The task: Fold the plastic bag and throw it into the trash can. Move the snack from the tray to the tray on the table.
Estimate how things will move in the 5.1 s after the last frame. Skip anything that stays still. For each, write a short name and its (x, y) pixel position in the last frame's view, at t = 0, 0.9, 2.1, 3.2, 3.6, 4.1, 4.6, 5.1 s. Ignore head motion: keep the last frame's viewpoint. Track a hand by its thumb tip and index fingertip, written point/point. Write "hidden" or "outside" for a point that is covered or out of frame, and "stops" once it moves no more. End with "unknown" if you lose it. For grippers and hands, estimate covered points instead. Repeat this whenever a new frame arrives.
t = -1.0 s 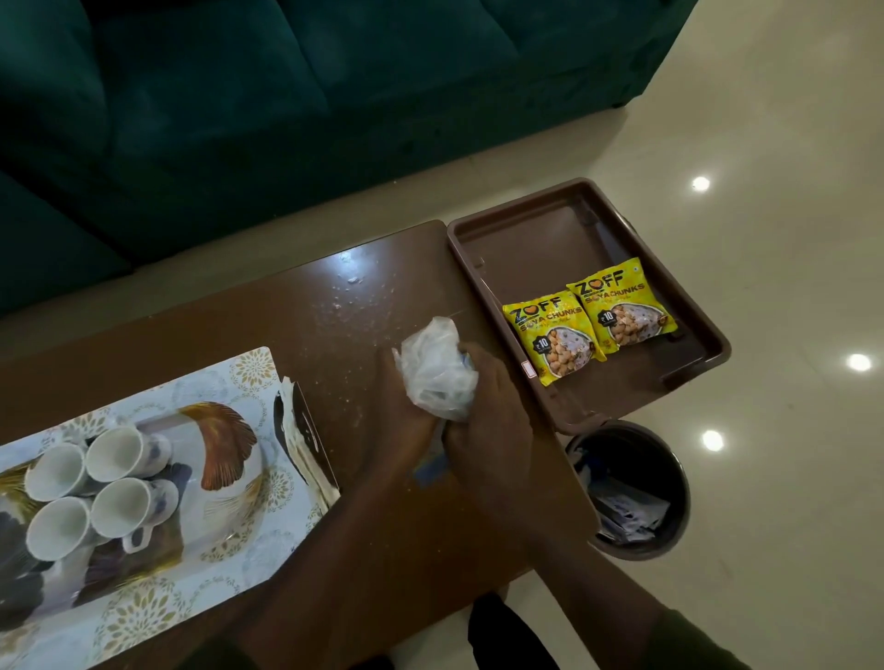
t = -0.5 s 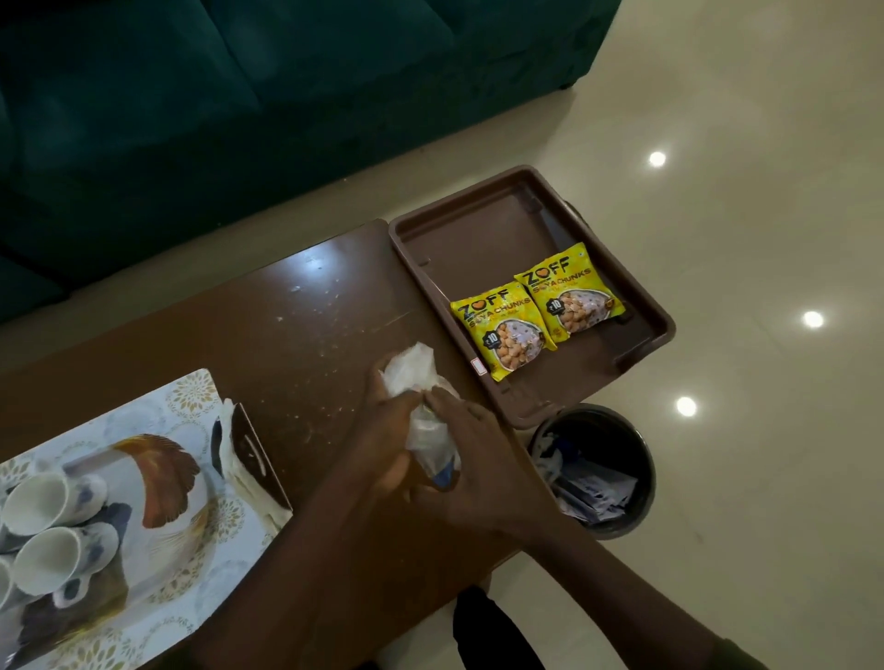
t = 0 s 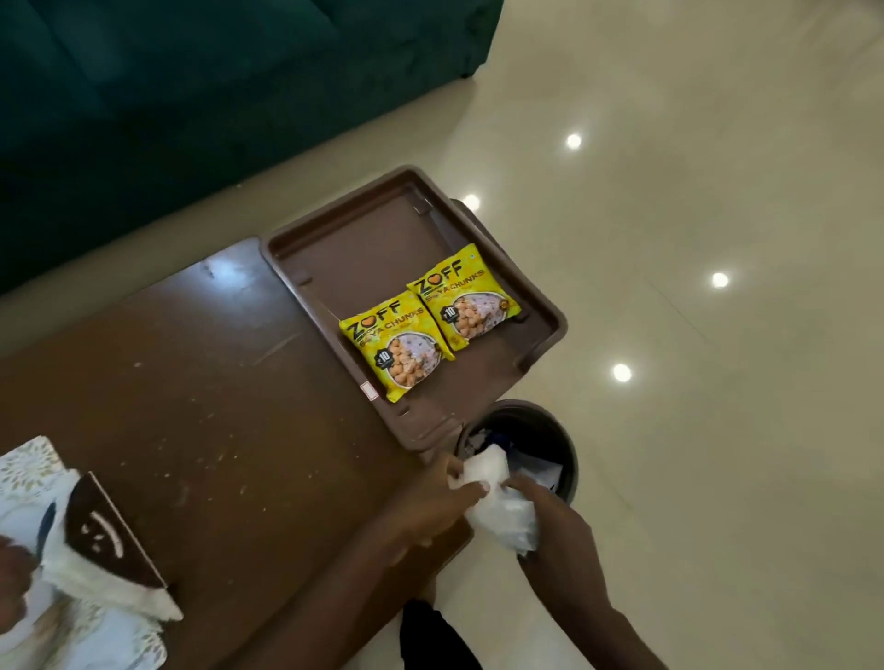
crumpled white plastic bag: (499, 499) (508, 451) (511, 459) (511, 459) (511, 459) hidden hidden hidden
yellow Zoff soya chunks packet: (396, 344) (396, 344) (396, 336) (344, 339) (92, 389) outside outside outside
yellow Zoff soya chunks packet: (464, 296) (464, 296) (456, 295) (448, 280) (217, 279) outside outside outside
left hand: (482, 481)/(470, 464) (441, 437)/(447, 440) (417, 323)/(357, 331) (330, 343)/(287, 307) (58, 410)/outside outside outside outside
right hand: (507, 534)/(494, 484) (553, 445)/(545, 436) (468, 301)/(487, 282) (447, 278)/(451, 251) (194, 279)/(220, 235) outside outside outside

